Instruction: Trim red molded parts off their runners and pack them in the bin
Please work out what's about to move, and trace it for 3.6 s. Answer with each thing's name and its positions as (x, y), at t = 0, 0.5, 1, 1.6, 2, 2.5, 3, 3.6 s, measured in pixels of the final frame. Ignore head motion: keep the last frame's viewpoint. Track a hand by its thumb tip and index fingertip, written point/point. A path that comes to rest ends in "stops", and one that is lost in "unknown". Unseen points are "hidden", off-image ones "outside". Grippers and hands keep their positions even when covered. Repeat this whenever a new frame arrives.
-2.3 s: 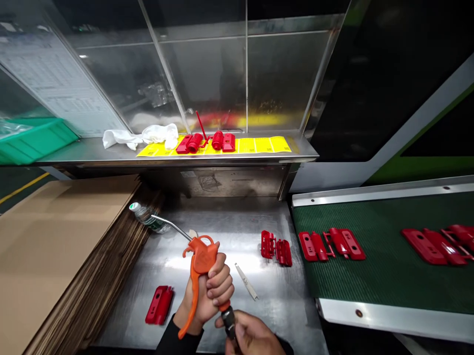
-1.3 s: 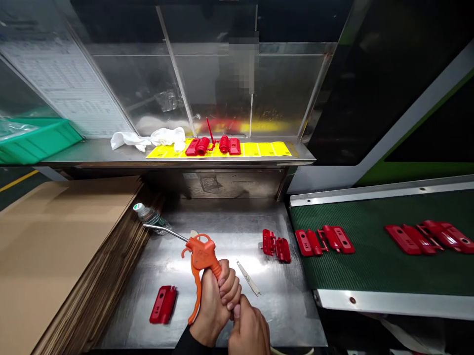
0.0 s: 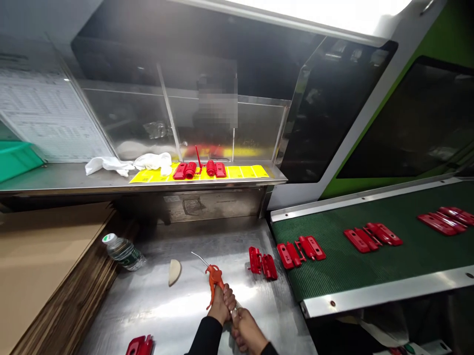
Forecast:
orange air blow gun: (215, 277) (216, 275) (216, 276) (219, 267) (214, 268) (204, 278) (219, 285) (228, 281)
air hose with metal coupler: (236, 316) (236, 314) (236, 313) (237, 307) (231, 302) (229, 304) (236, 315) (250, 315)
left hand: (227, 276)/(233, 279) (227, 274)/(233, 275) (229, 273)/(234, 274) (224, 271)/(231, 276) (228, 284)/(232, 281) (196, 287)/(203, 282) (227, 288)/(228, 291) (236, 280)/(234, 282)

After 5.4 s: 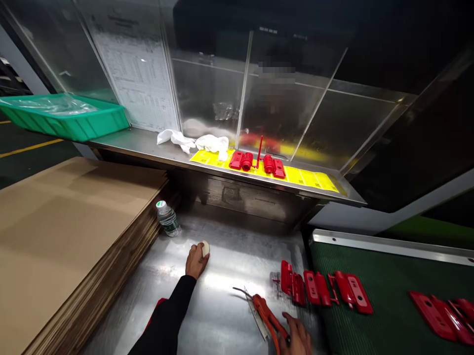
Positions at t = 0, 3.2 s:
orange air blow gun: (264, 313) (260, 325)
beige wedge-shaped pad: (204, 248) (170, 304)
single red molded part: (159, 306) (158, 319)
left hand: (209, 250)/(205, 244) (140, 303)/(153, 293)
right hand: (286, 331)/(283, 313) (240, 339)/(235, 316)

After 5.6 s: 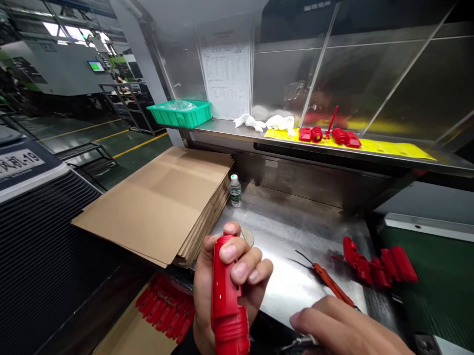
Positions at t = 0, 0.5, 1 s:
single red molded part: (228, 298) (241, 288) (245, 284)
left hand: (226, 240)/(224, 236) (241, 232)/(240, 238) (245, 229)/(245, 243)

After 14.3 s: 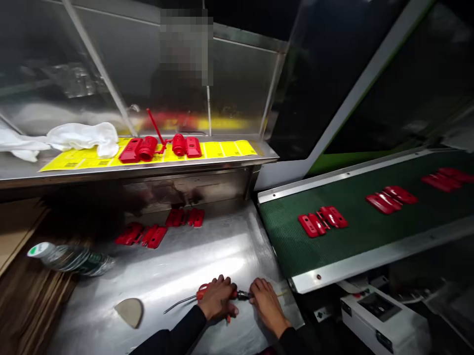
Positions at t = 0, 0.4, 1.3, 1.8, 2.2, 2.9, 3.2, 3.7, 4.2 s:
orange air blow gun: (207, 292) (207, 280) (210, 340) outside outside outside outside (186, 351) outside
air hose with metal coupler: (245, 295) (248, 301) outside outside outside outside outside outside (286, 346)
left hand: (240, 313)/(236, 296) (231, 312)/(240, 306) outside outside unknown
right hand: (258, 302)/(250, 298) (251, 308)/(247, 313) outside outside outside outside outside outside outside/(282, 348)

